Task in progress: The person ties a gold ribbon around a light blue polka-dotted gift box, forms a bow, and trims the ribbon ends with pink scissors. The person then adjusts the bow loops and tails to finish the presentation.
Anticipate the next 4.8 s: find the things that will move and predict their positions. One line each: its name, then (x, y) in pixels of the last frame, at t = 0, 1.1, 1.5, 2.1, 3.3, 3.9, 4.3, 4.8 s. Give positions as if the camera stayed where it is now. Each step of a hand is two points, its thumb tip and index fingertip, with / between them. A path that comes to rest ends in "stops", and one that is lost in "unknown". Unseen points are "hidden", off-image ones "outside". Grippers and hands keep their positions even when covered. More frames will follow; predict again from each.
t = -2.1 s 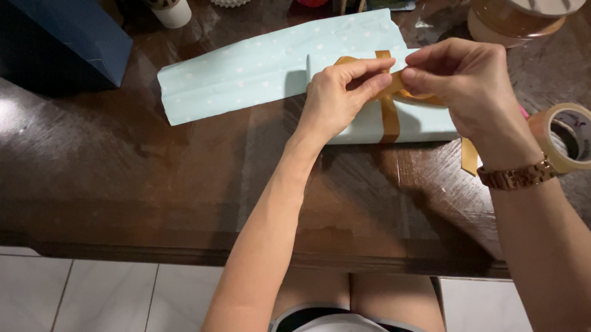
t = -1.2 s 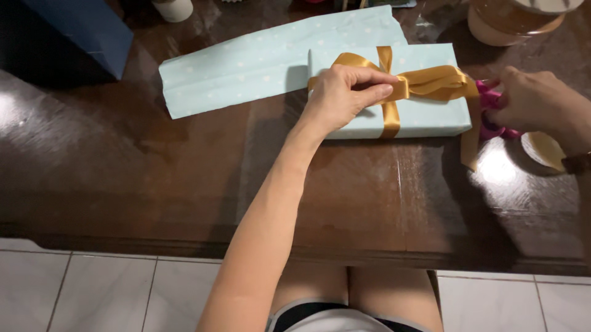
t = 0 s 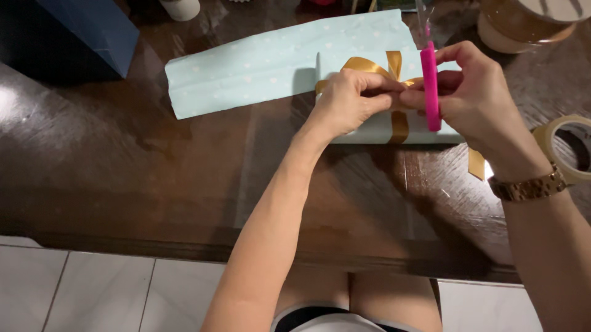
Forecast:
pink scissors: (428, 60) (452, 47) (438, 46) (465, 62) (429, 163) (431, 161) (430, 145) (433, 133)
gold ribbon tied in a bow: (404, 87) (403, 88) (399, 89) (400, 82) (390, 86) (391, 86) (397, 89) (398, 87)
left hand: (390, 100)/(400, 87) (393, 96)/(396, 80) (394, 95)/(389, 84) (388, 81)/(391, 59) (381, 67)/(386, 56) (383, 71)/(389, 58) (387, 81)/(392, 64) (390, 84)/(394, 69)
right hand: (407, 95)/(429, 64) (418, 89)/(447, 48) (412, 89)/(439, 52) (444, 93)/(453, 77) (469, 192)/(413, 196) (468, 182)/(412, 192) (457, 164)/(403, 167) (470, 146)/(407, 159)

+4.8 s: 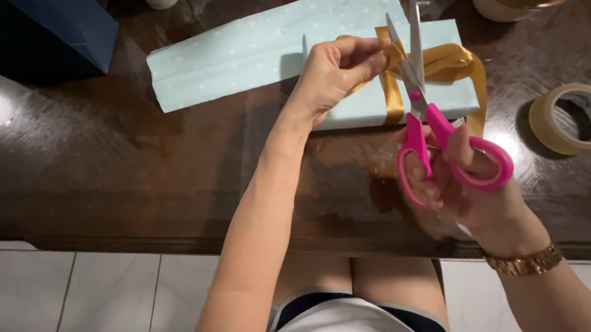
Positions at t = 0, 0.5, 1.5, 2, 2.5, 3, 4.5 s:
pink scissors: (423, 111) (415, 110) (443, 34) outside outside (427, 23) (453, 19)
gold ribbon offcut strip: hidden hidden hidden outside (362, 20) stops
left hand: (384, 62)/(388, 45) (382, 64)/(384, 50) (389, 74)/(390, 65) (378, 54)/(374, 51) (388, 66)/(379, 50) (383, 71)/(383, 48) (386, 100)/(389, 51)
right hand: (470, 123)/(405, 140) (465, 131)/(401, 144) (411, 76)/(431, 47) outside (423, 44)/(439, 8) (404, 62)/(420, 24) (412, 62)/(430, 38)

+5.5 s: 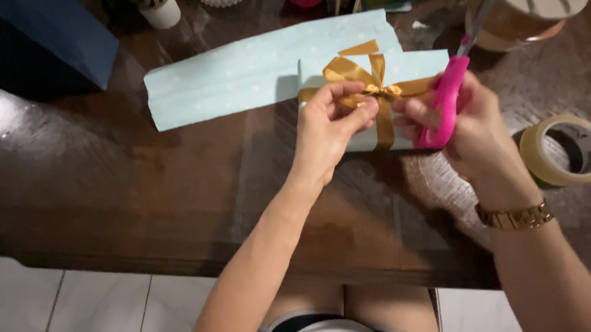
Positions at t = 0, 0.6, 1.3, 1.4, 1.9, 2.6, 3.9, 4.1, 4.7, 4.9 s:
pink scissors: (457, 66) (446, 67) (446, 69) (447, 71) (442, 69) (442, 69) (408, 36) (419, 31) (394, 125) (391, 128)
left hand: (372, 105)/(363, 88) (380, 109)/(360, 80) (377, 106)/(336, 75) (379, 108)/(338, 74) (381, 110)/(340, 74) (380, 110)/(340, 76) (374, 97)/(376, 93) (375, 85)/(370, 84) (377, 72)/(377, 77) (379, 71)/(377, 76)
right hand: (418, 102)/(424, 86) (394, 105)/(413, 85) (392, 105)/(417, 85) (394, 109)/(416, 86) (397, 111)/(417, 85) (397, 111)/(414, 86) (398, 94)/(406, 53) (404, 68)/(406, 51) (398, 148)/(374, 148) (393, 149)/(371, 148)

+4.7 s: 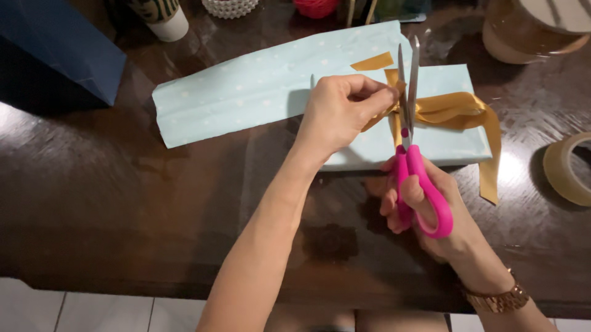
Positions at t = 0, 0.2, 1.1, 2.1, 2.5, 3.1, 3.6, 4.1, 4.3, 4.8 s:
pink scissors: (408, 150) (405, 152) (402, 159) (400, 161) (413, 97) (475, 86) (456, 92) (466, 103) (471, 105) (470, 112)
left hand: (390, 94)/(389, 98) (392, 94)/(389, 97) (389, 101)/(385, 106) (389, 102)/(384, 104) (390, 47)/(386, 53) (348, 88)/(363, 78) (368, 74)/(364, 62) outside (328, 85)/(307, 93) (287, 99)/(295, 96)
right hand: (414, 178)/(386, 171) (409, 178)/(383, 171) (399, 188)/(384, 178) (389, 186)/(384, 189) (404, 109)/(399, 135) (440, 111)/(448, 102) (427, 122)/(435, 113) (435, 133)/(442, 117) (440, 136)/(450, 122) (440, 144)/(451, 127)

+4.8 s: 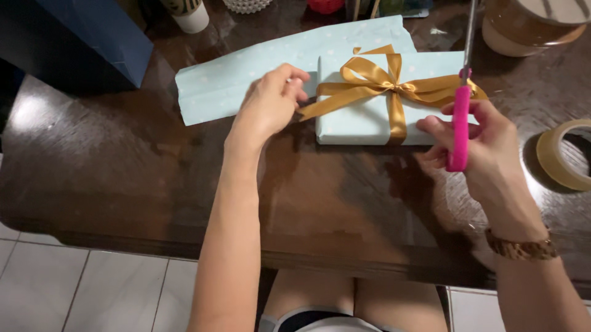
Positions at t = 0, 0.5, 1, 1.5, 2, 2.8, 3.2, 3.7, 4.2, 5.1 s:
pink scissors: (464, 92) (506, 61) (534, 88) (579, 59) (524, 4) outside outside (575, 67) (579, 59) (508, 5)
gold ribbon tied in a bow: (393, 88) (382, 81) (394, 82) (388, 74) (433, 79) (407, 83) (409, 87) (423, 90) (406, 88) (391, 85)
left hand: (295, 81)/(302, 80) (437, 105)/(446, 81) (411, 129)/(440, 105) (467, 101)/(462, 79) (454, 67)/(455, 37) (446, 26)/outside (436, 13)/outside (442, 53)/(438, 24) (495, 87)/(487, 74) (310, 113)/(299, 99)
right hand: (434, 121)/(447, 109) (475, 94)/(499, 56) (502, 129)/(515, 101) (524, 97)/(542, 75) (471, 39)/(492, 17) (470, 10)/outside outside (522, 95)/(545, 73) (517, 87)/(544, 67) (450, 40)/(476, 3)

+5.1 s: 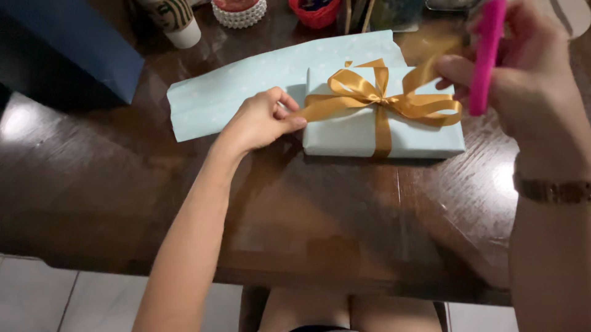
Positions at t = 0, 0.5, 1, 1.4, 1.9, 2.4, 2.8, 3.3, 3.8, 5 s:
pink scissors: (491, 28) (507, 9) (514, 16) (585, 46) (529, 37) (555, 43) (563, 32) (571, 22) (544, 21) (485, 161)
gold ribbon tied in a bow: (381, 101) (379, 107) (394, 96) (408, 97) (410, 99) (404, 103) (401, 103) (404, 103) (405, 101) (388, 100)
left hand: (302, 127)/(291, 114) (400, 41)/(390, 19) (426, 70)/(420, 44) (419, 81)/(411, 52) (433, 85)/(424, 46) (430, 94)/(424, 85) (434, 92)/(431, 85) (437, 89)/(422, 60) (433, 69)/(432, 61) (415, 63)/(419, 63)
right hand: (438, 60)/(461, 25) (453, 17)/outside (447, 58)/(478, 33) (488, 59)/(548, 42) (456, 67)/(494, 47) (481, 58)/(516, 50) (485, 49)/(526, 35) (489, 44)/(531, 29) (463, 51)/(506, 33) (525, 169)/(439, 166)

